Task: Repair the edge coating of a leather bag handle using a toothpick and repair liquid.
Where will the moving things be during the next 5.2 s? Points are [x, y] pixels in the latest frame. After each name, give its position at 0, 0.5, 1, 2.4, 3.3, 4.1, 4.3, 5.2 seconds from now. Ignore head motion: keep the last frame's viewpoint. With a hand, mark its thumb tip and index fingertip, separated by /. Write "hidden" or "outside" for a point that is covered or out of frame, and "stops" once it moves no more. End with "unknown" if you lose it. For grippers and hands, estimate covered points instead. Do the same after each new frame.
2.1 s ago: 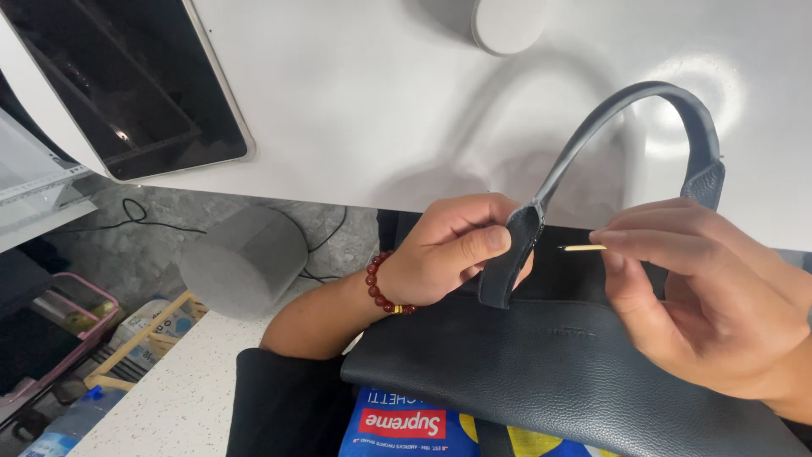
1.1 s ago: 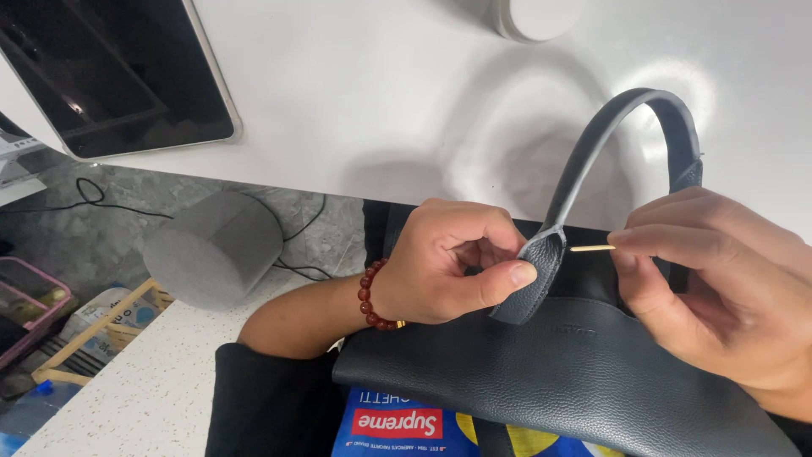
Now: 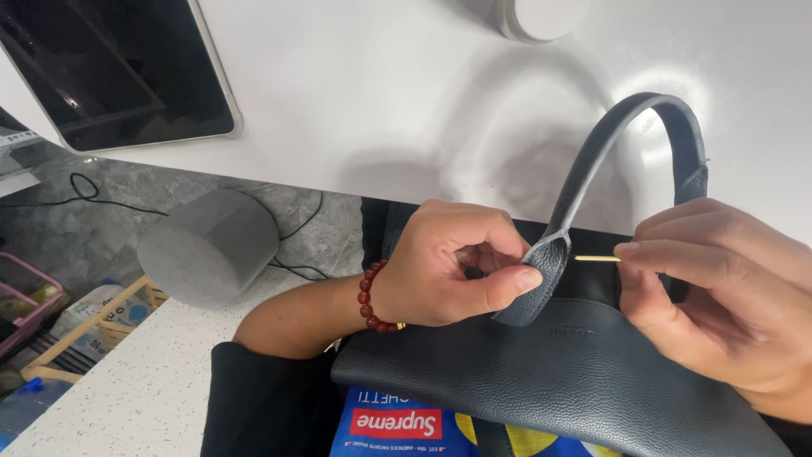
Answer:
wooden toothpick: [598, 258] [594, 270] [596, 263] [590, 278] [581, 284] [595, 266] [581, 252] [557, 259]
left hand: [531, 277]/[514, 271] [528, 283]/[516, 273] [529, 282]/[517, 274] [528, 285]/[519, 276] [522, 264]/[514, 262] [501, 225]/[513, 234] [501, 218]/[519, 230] [505, 225]/[523, 236]
right hand: [618, 257]/[632, 240] [613, 268]/[627, 254] [610, 263]/[626, 248] [604, 273]/[620, 264] [594, 280]/[612, 268] [617, 272]/[630, 253] [605, 262]/[617, 242] [582, 274]/[596, 253]

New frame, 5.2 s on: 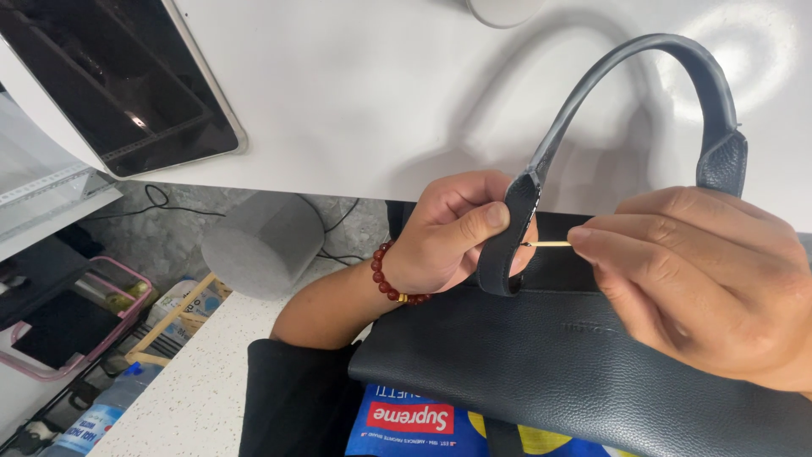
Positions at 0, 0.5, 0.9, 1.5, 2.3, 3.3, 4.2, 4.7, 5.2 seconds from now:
wooden toothpick: [551, 244] [546, 253] [555, 241] [561, 241] [569, 233] [578, 229] [582, 240] stops
left hand: [497, 211]/[520, 221] [497, 212]/[517, 229] [498, 216]/[521, 232] [499, 225]/[524, 239] [495, 230]/[521, 250] [498, 237]/[526, 253] [509, 246]/[536, 261] [506, 248]/[536, 263] [508, 254]/[542, 266]
right hand: [581, 258]/[590, 234] [579, 267]/[580, 242] [590, 246]/[594, 227] [595, 249]/[602, 229] [604, 242]/[612, 222] [611, 232]/[620, 218] [613, 239]/[621, 222] [613, 242]/[619, 222] [612, 247]/[617, 225]

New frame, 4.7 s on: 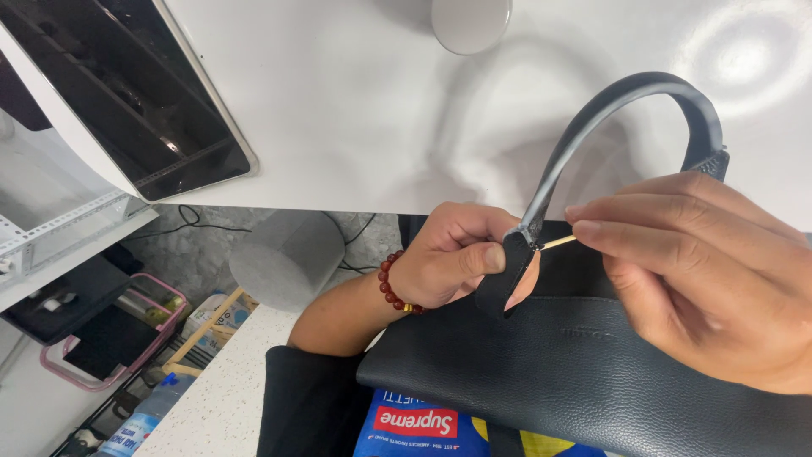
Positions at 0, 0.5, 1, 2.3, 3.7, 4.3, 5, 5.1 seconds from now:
black leather handbag: [586, 334] [585, 335] [587, 334] [578, 330] [553, 318] [546, 317] stops
wooden toothpick: [558, 241] [559, 241] [563, 244] [568, 247] [584, 250] stops
left hand: [492, 252]/[524, 266] [493, 258]/[530, 268] [497, 258]/[531, 266] [510, 271]/[530, 276] [507, 275]/[503, 272] stops
right hand: [592, 241]/[593, 221] [592, 245]/[592, 224] [596, 239]/[596, 222] [597, 234]/[602, 220] [624, 247]/[611, 231] [621, 248]/[609, 232] [610, 241]/[607, 232] [615, 245]/[607, 231]

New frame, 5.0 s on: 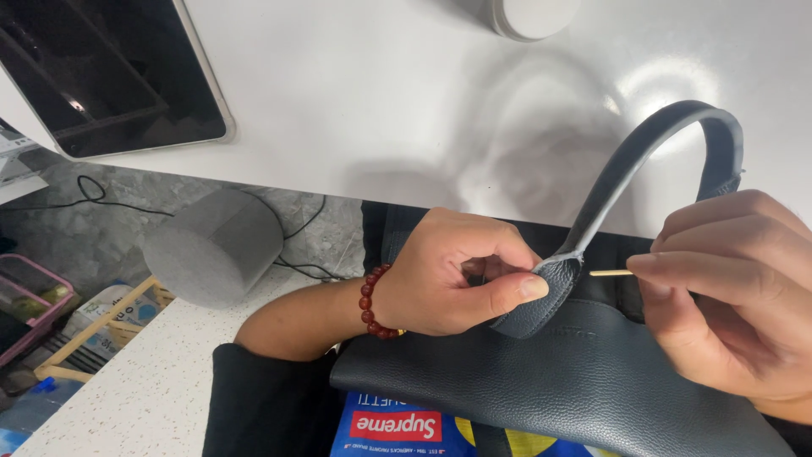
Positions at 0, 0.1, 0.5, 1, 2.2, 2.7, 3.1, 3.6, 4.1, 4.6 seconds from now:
wooden toothpick: [610, 272] [608, 271] [608, 265] [615, 265] [614, 260] [608, 259] [611, 254] [608, 258] [601, 264] [596, 272]
right hand: [636, 265]/[643, 256] [640, 268]/[641, 255] [636, 258]/[641, 246] [642, 253]/[647, 241] [642, 254]/[650, 240] [640, 248]/[646, 235] [641, 245]/[650, 233] [641, 252]/[651, 240] [631, 260]/[642, 247] [623, 272]/[633, 259]

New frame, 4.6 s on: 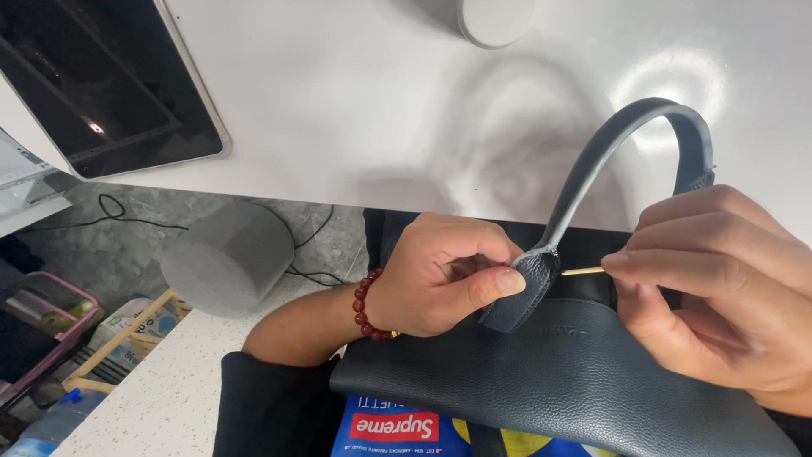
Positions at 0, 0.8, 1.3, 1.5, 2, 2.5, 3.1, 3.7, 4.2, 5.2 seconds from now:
black leather handbag: [561, 333] [560, 335] [568, 337] [566, 335] [578, 355] [587, 350] [576, 355] stops
wooden toothpick: [584, 270] [584, 274] [575, 264] [592, 294] [575, 334] [593, 307] [558, 318] [562, 320] [565, 322] [569, 323]
left hand: [515, 277]/[515, 278] [509, 272]/[511, 274] [499, 249]/[519, 263] [494, 243]/[513, 260] [505, 253]/[535, 241] [525, 281]/[534, 280] [519, 294]/[545, 295] [525, 294]/[550, 297] stops
right hand: [611, 269]/[618, 257] [609, 274]/[619, 257] [601, 284]/[612, 252] [609, 323]/[630, 310] [599, 333]/[595, 309] [613, 293]/[624, 287] [592, 326]/[594, 305] [589, 328]/[595, 311] [591, 324]/[599, 309] [598, 317]/[607, 301]

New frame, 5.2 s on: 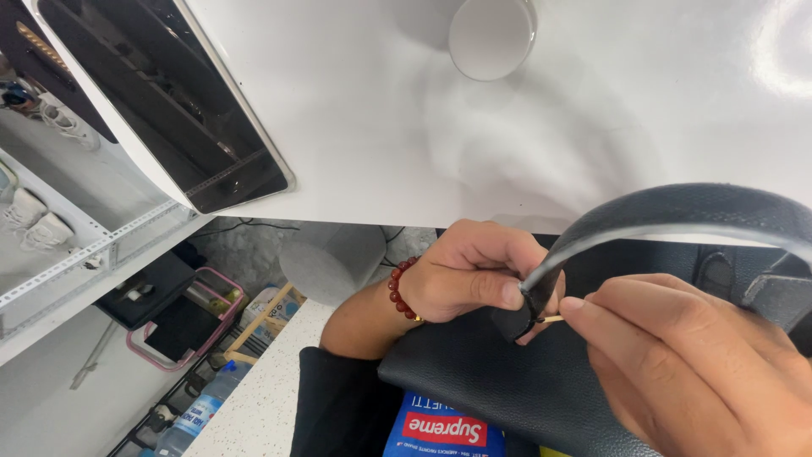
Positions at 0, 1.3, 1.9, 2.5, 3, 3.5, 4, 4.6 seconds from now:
black leather handbag: [568, 355] [562, 352] [554, 358] [551, 354] [552, 347] [553, 344] [563, 343] [557, 337]
wooden toothpick: [552, 319] [545, 316] [535, 320] [533, 317] [537, 302] [540, 294] [565, 288] [557, 282]
left hand: [514, 291]/[542, 295] [507, 280]/[532, 288] [506, 278]/[529, 294] [502, 273]/[530, 279] [503, 265]/[533, 269] [498, 266]/[531, 266] [509, 278]/[530, 259] [507, 286]/[519, 250]
right hand: [590, 312]/[584, 295] [582, 318]/[571, 296] [572, 316]/[570, 302] [566, 319]/[564, 301] [568, 315]/[562, 292] [574, 294]/[562, 279] [582, 292]/[589, 270] [572, 293]/[583, 270]

